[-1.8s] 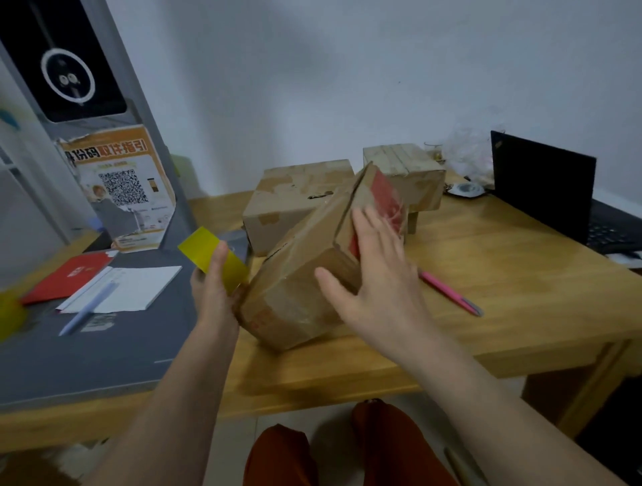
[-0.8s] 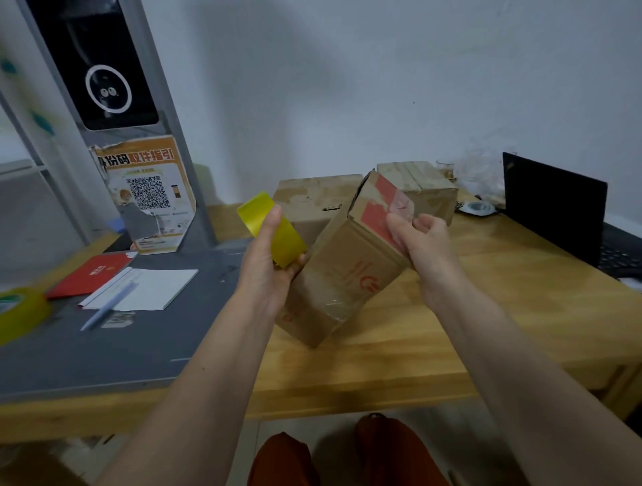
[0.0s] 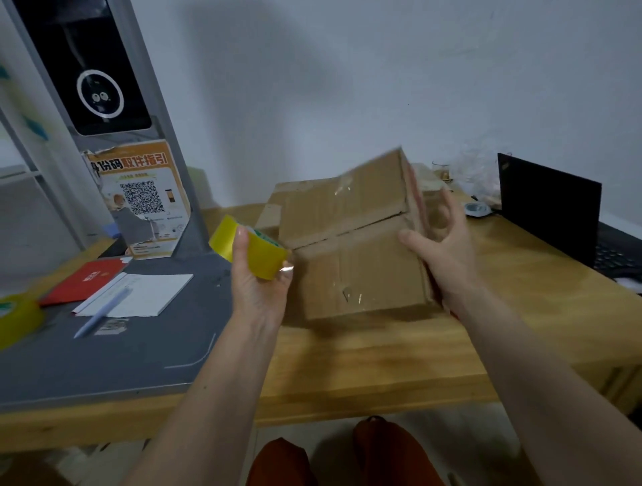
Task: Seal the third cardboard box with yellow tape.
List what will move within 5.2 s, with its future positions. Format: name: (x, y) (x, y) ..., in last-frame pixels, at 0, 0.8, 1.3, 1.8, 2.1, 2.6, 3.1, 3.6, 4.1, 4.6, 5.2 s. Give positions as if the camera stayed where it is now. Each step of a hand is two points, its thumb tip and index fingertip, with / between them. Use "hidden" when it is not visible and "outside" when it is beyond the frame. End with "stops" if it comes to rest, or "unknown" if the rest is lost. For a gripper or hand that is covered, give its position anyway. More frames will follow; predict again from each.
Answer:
cardboard box with red markings: (356, 240) (341, 267) (347, 263) (358, 269) (352, 273) (325, 243) (340, 268) (332, 275) (328, 268) (323, 268) (322, 269)
yellow tape roll: (249, 248) (239, 215) (236, 204) (243, 206) (232, 207) (196, 190) (209, 179) (208, 134) (223, 154) (231, 147) (235, 149)
left hand: (253, 223)/(265, 231) (229, 197)/(255, 198) (219, 185)/(256, 183) (227, 186)/(258, 188) (217, 189)/(246, 189) (182, 174)/(212, 172) (201, 160)/(225, 163) (209, 99)/(227, 124) (223, 123)/(236, 141) (241, 130)/(244, 134) (249, 130)/(250, 136)
right hand: (396, 232)/(442, 185) (356, 246)/(382, 204) (408, 196)/(399, 243) (339, 231)/(374, 198) (356, 211)/(375, 182) (361, 312)/(401, 218) (375, 236)/(435, 145) (389, 235)/(362, 200) (305, 241)/(299, 187) (296, 242)/(283, 194) (298, 228)/(298, 196)

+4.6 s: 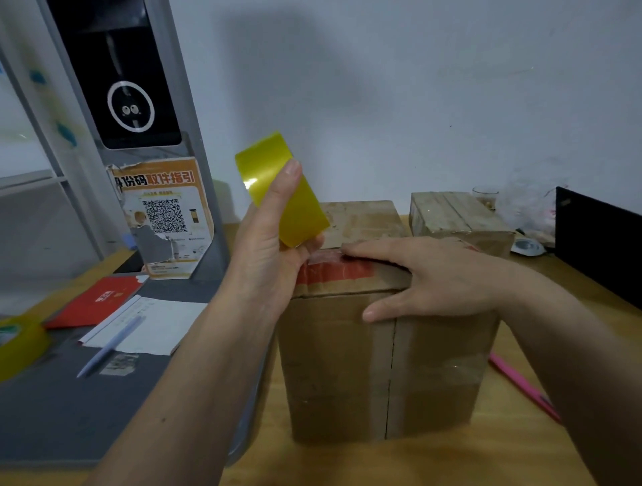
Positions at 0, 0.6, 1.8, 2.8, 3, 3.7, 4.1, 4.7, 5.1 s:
cardboard box with red markings: (383, 343) (385, 349) (380, 348) (386, 345) (386, 346) (389, 351) (395, 347) (396, 345) (398, 341)
yellow tape roll: (282, 190) (287, 192) (378, 163) (382, 204) (380, 206) (374, 207) (412, 205) (441, 207) (423, 206)
left hand: (300, 173)/(298, 172) (309, 173)/(304, 174) (293, 225)/(291, 220) (300, 238)/(295, 208) (306, 243)/(282, 200) (410, 314)/(346, 247) (408, 316)/(332, 224) (441, 317)/(366, 239) (465, 310)/(401, 240)
right hand: (354, 311)/(334, 241) (364, 302)/(353, 246) (390, 151)/(388, 119) (392, 178)/(365, 153) (396, 179)/(366, 156) (386, 217)/(386, 197) (438, 193)/(417, 167) (466, 176)/(430, 147) (437, 201)/(436, 176)

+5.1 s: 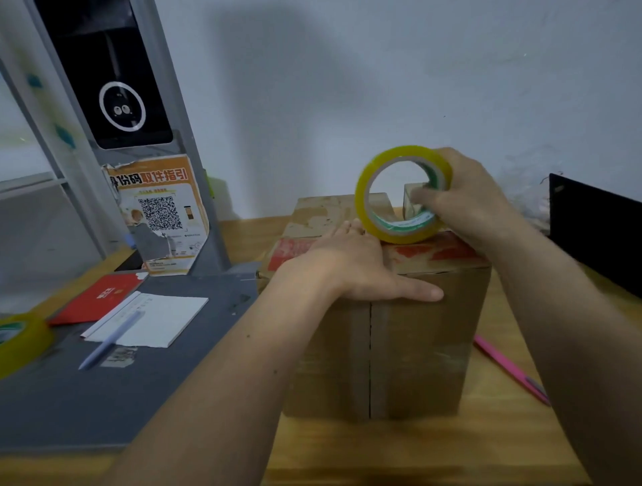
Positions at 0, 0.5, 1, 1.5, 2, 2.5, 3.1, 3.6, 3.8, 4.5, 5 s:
cardboard box with red markings: (379, 326) (374, 327) (374, 329) (375, 327) (378, 325) (381, 325) (372, 324) (422, 270) (398, 310) (359, 319) (369, 313)
yellow tape roll: (403, 194) (407, 194) (406, 195) (409, 197) (505, 213) (500, 246) (502, 248) (425, 82) (339, 162) (318, 191) (347, 187)
left hand: (441, 294)/(384, 229) (401, 282)/(325, 233) (400, 297)/(338, 239) (446, 301)/(386, 228) (440, 299)/(365, 224) (450, 297)/(412, 226) (482, 302)/(433, 245) (448, 188)/(392, 145) (381, 239)/(343, 204) (323, 280)/(292, 219) (320, 280)/(293, 217)
right hand: (416, 189)/(415, 165) (418, 200)/(421, 177) (422, 196)/(422, 175) (426, 195)/(427, 171) (513, 196)/(508, 180) (506, 237)/(504, 215) (495, 249)/(507, 238) (432, 102)/(427, 112) (353, 162)/(356, 170) (338, 211)/(340, 196) (351, 206)/(361, 182)

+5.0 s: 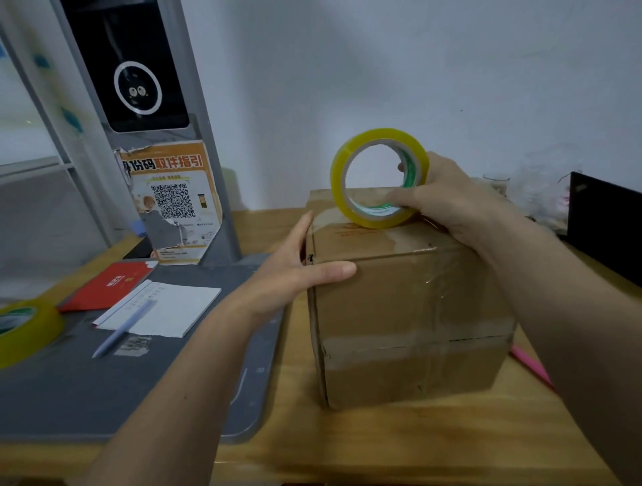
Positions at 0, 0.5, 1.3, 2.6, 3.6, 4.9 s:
yellow tape roll: (379, 177) (375, 180) (419, 176) (471, 170) (449, 173) (521, 173)
left hand: (360, 273)/(320, 207) (398, 273)/(365, 209) (433, 270)/(381, 183) (419, 263)/(366, 188) (481, 277)/(414, 231) (500, 270)/(426, 214)
right hand: (383, 196)/(393, 173) (397, 186)/(390, 154) (417, 198)/(420, 181) (482, 177)/(481, 180) (456, 193)/(455, 205) (526, 181)/(520, 176)

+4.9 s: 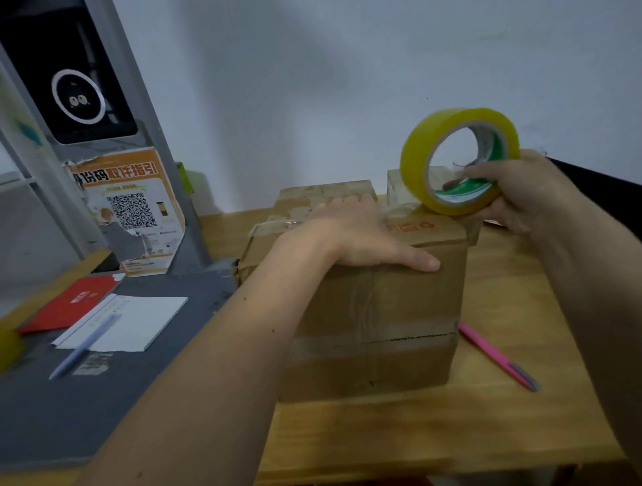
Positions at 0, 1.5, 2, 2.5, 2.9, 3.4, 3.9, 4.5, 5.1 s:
cardboard box with red markings: (361, 306) (358, 309) (356, 303) (334, 323) (338, 321) (342, 319) (349, 316) (352, 314) (355, 316)
yellow tape roll: (460, 161) (482, 206) (316, 142) (259, 197) (298, 192) (321, 188) (343, 183) (390, 175) (362, 181)
left hand: (435, 263)/(373, 209) (452, 262)/(419, 178) (330, 243)/(276, 174) (269, 266)/(250, 220) (272, 280)/(264, 224) (300, 280)/(290, 223) (304, 275)/(273, 212) (311, 287)/(284, 219) (390, 285)/(359, 229)
right hand: (464, 169)/(461, 164) (448, 230)/(425, 231) (330, 163)/(335, 174) (273, 210)/(281, 199) (307, 202)/(313, 182) (338, 195)/(335, 171) (353, 199)/(351, 191) (399, 182)/(397, 173) (372, 191)/(389, 205)

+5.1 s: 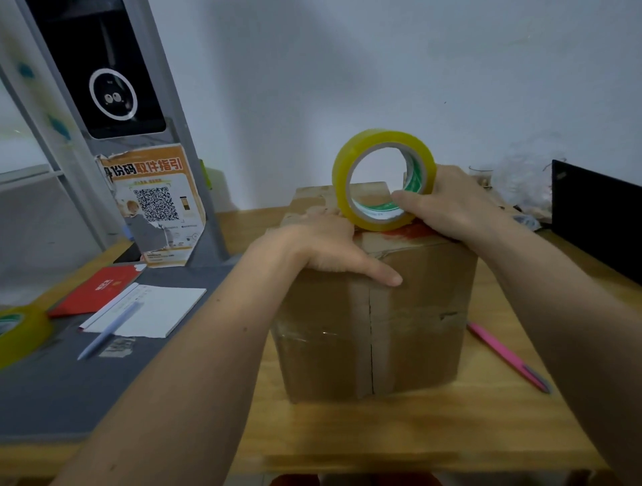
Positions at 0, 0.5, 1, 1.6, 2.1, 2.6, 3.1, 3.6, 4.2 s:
cardboard box with red markings: (373, 311) (375, 309) (374, 308) (374, 305) (377, 305) (367, 291) (369, 300) (361, 313) (375, 336)
yellow tape roll: (384, 180) (448, 173) (436, 173) (504, 216) (497, 229) (478, 197) (322, 173) (344, 179) (341, 186)
left hand: (411, 280)/(378, 227) (406, 280)/(347, 229) (437, 267)/(391, 217) (436, 268)/(385, 205) (485, 262)/(449, 196) (457, 236)/(425, 153) (389, 240)/(300, 214) (412, 273)/(314, 222) (395, 235)/(311, 209)
right hand: (394, 190)/(409, 204) (457, 179)/(459, 166) (445, 187)/(442, 195) (512, 216)/(506, 199) (494, 234)/(496, 216) (473, 211)/(463, 204) (360, 189)/(356, 191) (353, 179)/(355, 196) (449, 270)/(445, 260)

